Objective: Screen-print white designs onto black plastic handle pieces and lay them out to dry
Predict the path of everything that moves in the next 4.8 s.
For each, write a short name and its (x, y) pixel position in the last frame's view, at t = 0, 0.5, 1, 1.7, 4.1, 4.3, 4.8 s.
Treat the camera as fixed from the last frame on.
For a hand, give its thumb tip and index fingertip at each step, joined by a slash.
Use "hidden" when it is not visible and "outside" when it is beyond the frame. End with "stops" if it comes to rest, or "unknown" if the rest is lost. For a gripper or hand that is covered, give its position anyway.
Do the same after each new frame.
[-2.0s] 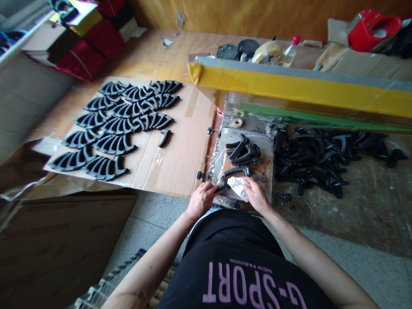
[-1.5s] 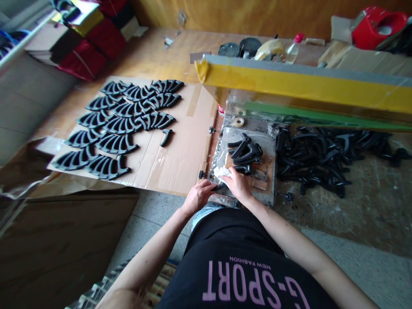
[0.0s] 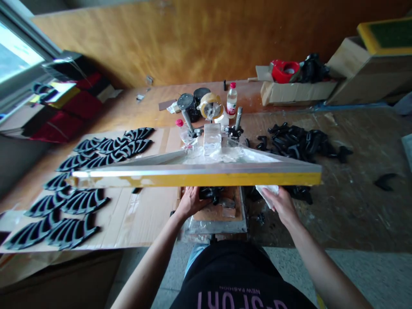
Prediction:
white wiping cloth: (267, 194) (246, 135) hidden hidden hidden hidden hidden
bunch of black plastic handles: (211, 193) (214, 196) (216, 200) (212, 184) hidden hidden hidden
right hand: (263, 188)/(264, 185) (249, 137)/(251, 131) (242, 199)/(240, 199) (199, 209)/(205, 193) unknown

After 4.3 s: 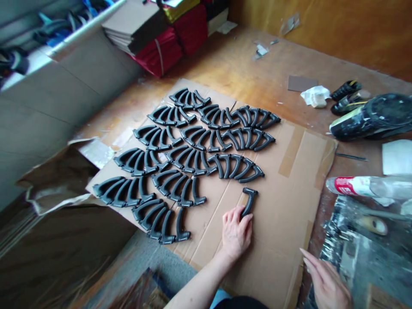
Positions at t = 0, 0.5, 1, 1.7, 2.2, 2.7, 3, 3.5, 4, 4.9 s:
left hand: (249, 224)/(253, 216) (250, 224)/(252, 216) (249, 224)/(252, 217) (249, 224)/(252, 217) (266, 242)/(262, 230) (298, 296)/(294, 283) (297, 299)/(295, 285) (326, 304)/(324, 292) outside unknown
right hand: (307, 267)/(302, 252) (269, 240)/(270, 225) (269, 239)/(269, 225) (269, 237)/(268, 222) outside outside outside outside outside outside

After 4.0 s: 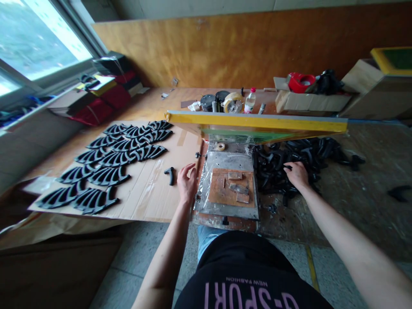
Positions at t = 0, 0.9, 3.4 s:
yellow-edged screen printing frame: (252, 127) (235, 174) (263, 130)
left hand: (194, 169)/(195, 165) (187, 192)/(201, 188) (176, 140)/(195, 140)
right hand: (286, 168)/(284, 165) (235, 142)/(238, 131) (260, 126)/(259, 125)

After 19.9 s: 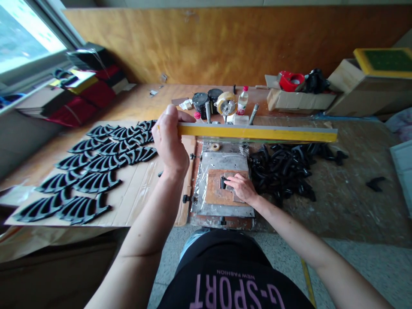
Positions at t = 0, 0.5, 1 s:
yellow-edged screen printing frame: (241, 155) (237, 163) (229, 185)
ink-covered squeegee block: (241, 121) (241, 121) (238, 153)
right hand: (231, 184)/(224, 184) (231, 194)/(229, 193) (238, 157)/(239, 142)

